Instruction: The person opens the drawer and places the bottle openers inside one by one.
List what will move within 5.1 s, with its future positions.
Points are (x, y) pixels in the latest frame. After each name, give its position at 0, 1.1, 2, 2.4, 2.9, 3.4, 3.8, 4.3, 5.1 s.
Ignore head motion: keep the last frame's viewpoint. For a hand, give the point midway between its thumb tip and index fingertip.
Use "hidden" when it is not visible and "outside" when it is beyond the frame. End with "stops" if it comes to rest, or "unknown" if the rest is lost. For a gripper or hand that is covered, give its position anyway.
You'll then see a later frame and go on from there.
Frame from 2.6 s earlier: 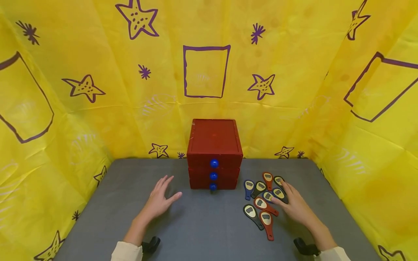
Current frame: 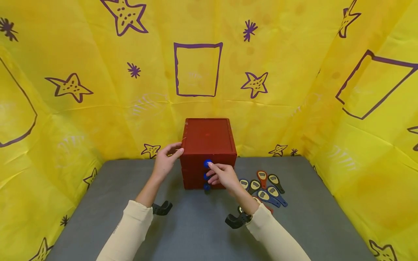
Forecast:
red drawer with blue knob: (208, 160) (208, 167) (208, 177) (210, 183) stops
right hand: (204, 167) (204, 180) (204, 198) (206, 208) (204, 212) (206, 212) (219, 215) (250, 201) (274, 180)

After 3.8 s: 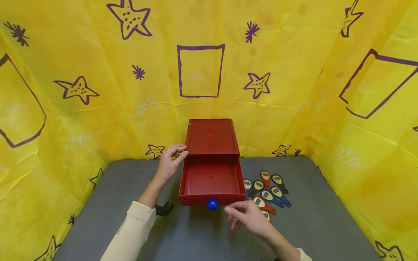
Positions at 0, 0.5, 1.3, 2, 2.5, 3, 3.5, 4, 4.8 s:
black bottle opener: (279, 183) (279, 183) (279, 183) (279, 182) (279, 182) (280, 173) (270, 150) (247, 144) (204, 166)
right hand: (222, 214) (253, 200) (277, 180) (284, 189) (285, 191) (284, 182) (275, 158) (252, 153) (209, 174)

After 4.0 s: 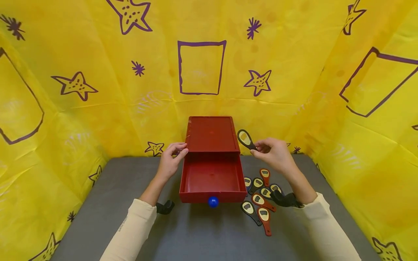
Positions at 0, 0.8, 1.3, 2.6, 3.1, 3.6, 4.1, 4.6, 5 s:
black bottle opener: (248, 142) (205, 164) (200, 175) (202, 184) stops
right hand: (252, 151) (210, 172) (204, 182) (235, 162) (262, 166) (279, 191) (284, 199) stops

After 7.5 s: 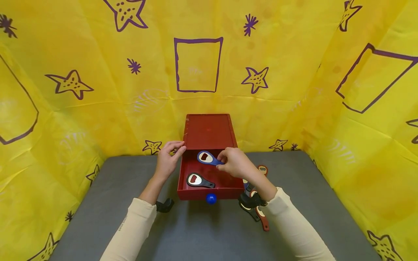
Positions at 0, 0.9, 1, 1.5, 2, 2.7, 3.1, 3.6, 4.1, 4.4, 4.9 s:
blue bottle opener: (210, 159) (215, 172) (216, 173) stops
right hand: (215, 166) (220, 179) (221, 178) (227, 158) (258, 159) (264, 177) (266, 176) (271, 182) (271, 183) (270, 183) (272, 178)

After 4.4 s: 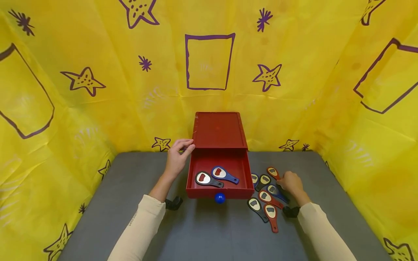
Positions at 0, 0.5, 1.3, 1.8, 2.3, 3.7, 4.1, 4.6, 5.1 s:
red bottle opener: (275, 175) (277, 168) (273, 148) (265, 140) (251, 138) (220, 162) (224, 163) stops
right hand: (280, 185) (283, 179) (278, 157) (271, 151) (257, 149) (226, 171) (229, 171) (228, 173) (225, 172)

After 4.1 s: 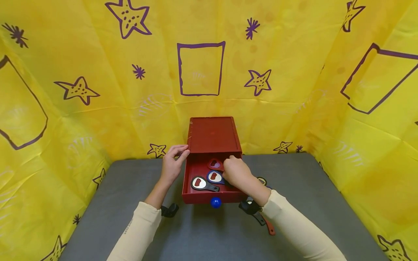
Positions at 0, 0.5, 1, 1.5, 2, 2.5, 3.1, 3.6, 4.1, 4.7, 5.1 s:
red drawer with blue knob: (216, 183) (216, 183) (216, 183) (216, 183) (216, 183) (216, 183) (216, 183) (214, 180) (215, 170) (215, 158) (214, 158)
right hand: (224, 174) (223, 176) (220, 175) (224, 176) (230, 188) (226, 208) (213, 217) (210, 206) (211, 186) (209, 166) (211, 169)

